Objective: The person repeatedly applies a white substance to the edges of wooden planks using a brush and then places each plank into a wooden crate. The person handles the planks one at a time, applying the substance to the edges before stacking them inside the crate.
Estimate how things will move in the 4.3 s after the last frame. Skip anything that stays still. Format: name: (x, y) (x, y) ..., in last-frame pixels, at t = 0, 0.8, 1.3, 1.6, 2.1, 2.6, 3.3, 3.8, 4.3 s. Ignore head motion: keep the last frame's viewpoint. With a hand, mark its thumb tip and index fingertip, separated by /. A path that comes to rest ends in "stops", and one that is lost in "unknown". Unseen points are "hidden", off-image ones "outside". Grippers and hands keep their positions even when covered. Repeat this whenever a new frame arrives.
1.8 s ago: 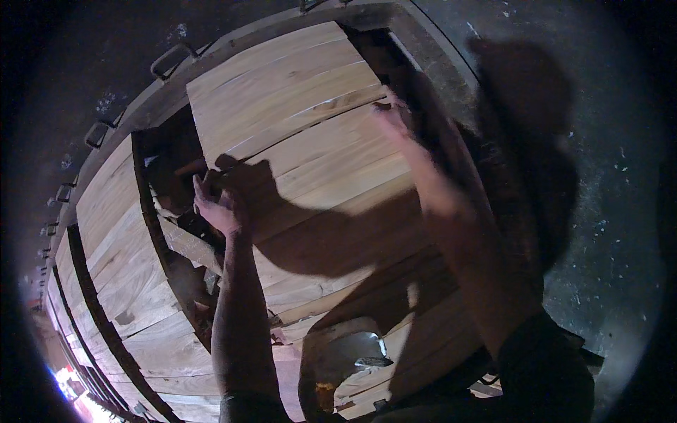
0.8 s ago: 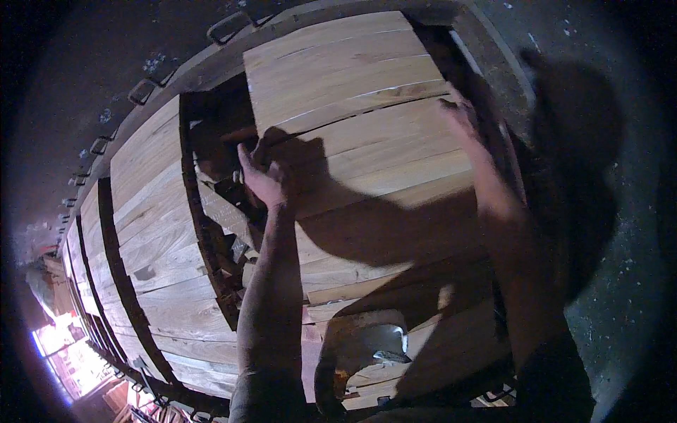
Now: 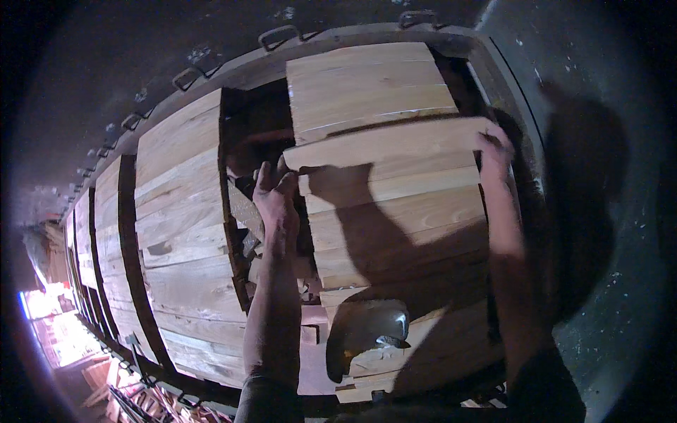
long pale wooden plank: (386, 141) (379, 263) (376, 258) (379, 257) (379, 263) (379, 263) (378, 226) (364, 220) (362, 198)
left hand: (287, 172)/(276, 159) (257, 267)/(260, 271) (263, 265)/(263, 258) (279, 253)/(276, 238) (202, 296)/(188, 291) (214, 320)/(200, 312) stops
right hand: (481, 133)/(480, 124) (499, 233)/(498, 221) (490, 237)/(491, 216) (483, 244)/(474, 223) (441, 312)/(449, 294) (390, 342)/(384, 336) (409, 264)/(399, 228) (389, 223)/(383, 204) (391, 188)/(375, 177)

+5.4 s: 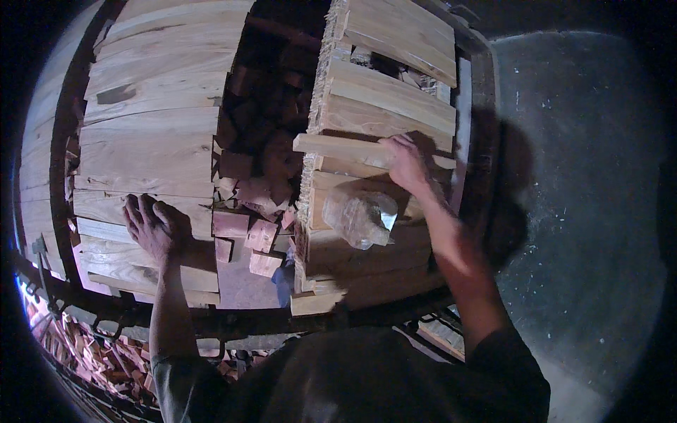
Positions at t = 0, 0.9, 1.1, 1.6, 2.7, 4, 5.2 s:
small glue brush: (373, 236) (375, 227) (376, 230) (390, 236) (414, 227) (373, 149) (444, 165)
right hand: (394, 159)/(384, 142) (381, 237)/(384, 220) (374, 234)/(380, 221) (400, 237)/(400, 231) (440, 248)/(438, 237) (396, 142)/(393, 143) (471, 168)/(469, 166)

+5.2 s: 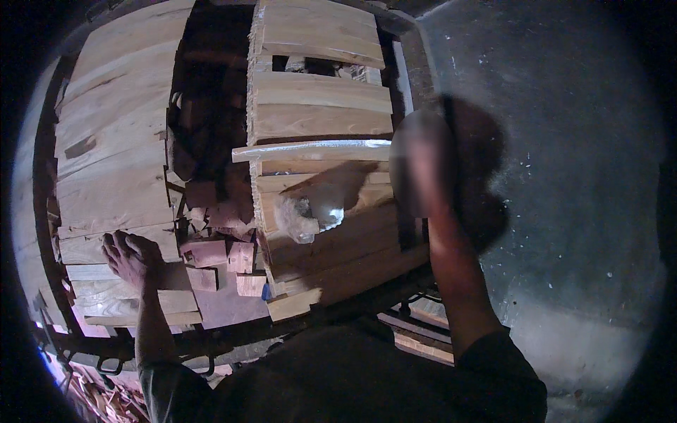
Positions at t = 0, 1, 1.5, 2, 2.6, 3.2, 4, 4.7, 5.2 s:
small glue brush: (383, 143) (354, 146) (275, 152) (237, 143) (254, 144) (297, 143) (381, 146) (405, 168) (350, 216)
right hand: (412, 138)/(410, 137) (373, 139)/(374, 134) (283, 136)/(292, 136) (259, 123)/(258, 128) (283, 131)/(282, 129) (328, 138)/(328, 131) (402, 142)/(399, 139) (429, 168)/(428, 168) (392, 191)/(394, 178)

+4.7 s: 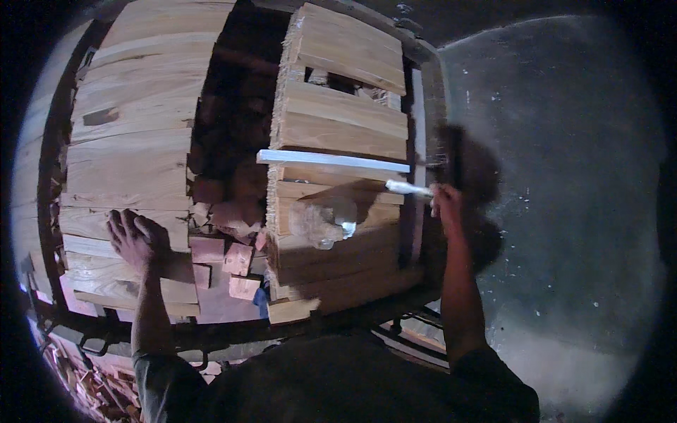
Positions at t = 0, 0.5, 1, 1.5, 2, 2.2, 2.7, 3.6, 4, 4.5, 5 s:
long pale wooden plank: (336, 163) (336, 163) (328, 163) (344, 88) (348, 88) (346, 85) stops
pale wooden plank: (349, 99) (349, 99) (349, 99) (349, 99) (349, 99) (349, 99) (349, 99) (347, 109) (348, 113) (334, 163) (338, 166)
small glue brush: (413, 189) (357, 229) stops
left hand: (137, 220)/(122, 210) (136, 221)/(119, 213) (255, 169)/(251, 157) (283, 93)/(276, 81) (287, 88)/(279, 72) (283, 88)/(275, 70) (290, 94)/(277, 66) (285, 99)/(271, 76) (278, 102)/(256, 82) (239, 168)/(225, 151) (254, 163)/(249, 142)
right hand: (434, 192)/(432, 191) (396, 209)/(399, 198) (386, 175)/(390, 177) (395, 110)/(407, 104) (389, 109)/(404, 105) (383, 110)/(397, 105) (391, 105)/(407, 100) (396, 123)/(402, 122) (411, 136)/(413, 132) (403, 178)/(407, 169) (401, 176)/(404, 169)

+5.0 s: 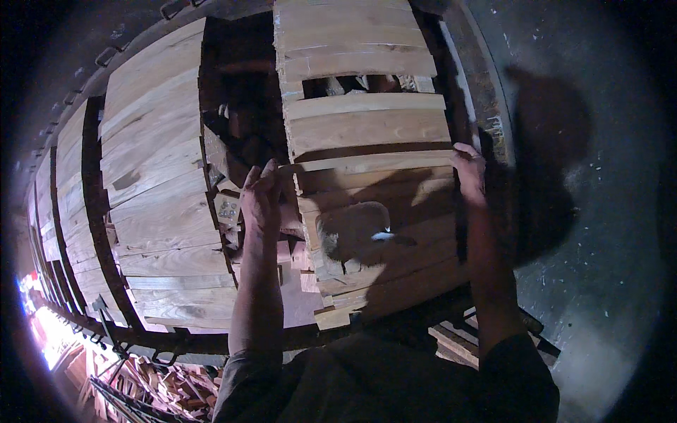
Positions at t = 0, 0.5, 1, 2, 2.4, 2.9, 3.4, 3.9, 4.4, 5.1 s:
small glue brush: (394, 237) (394, 237) (388, 241) (412, 208) (331, 162) (347, 159) (430, 151) (467, 149) (419, 153) (299, 163)
left hand: (273, 182)/(265, 161) (187, 274)/(171, 274) stops
right hand: (453, 155)/(455, 146) (403, 253)/(394, 240) (403, 240)/(400, 233) (449, 224)/(453, 213) (351, 157)/(366, 159) (359, 153)/(377, 149) (442, 145)/(454, 146) (484, 143)/(494, 141) (423, 147)/(438, 147) (294, 152)/(311, 141)

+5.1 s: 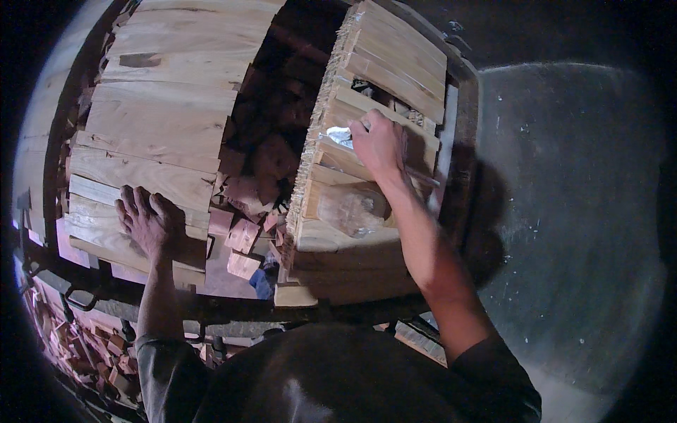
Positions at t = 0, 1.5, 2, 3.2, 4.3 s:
small glue brush: (345, 134) (451, 186) (409, 173) (366, 149) (432, 208)
right hand: (353, 123)/(365, 123) (461, 188)/(465, 189) (423, 179)/(428, 178) (372, 157)/(377, 151) (449, 225)/(453, 220)

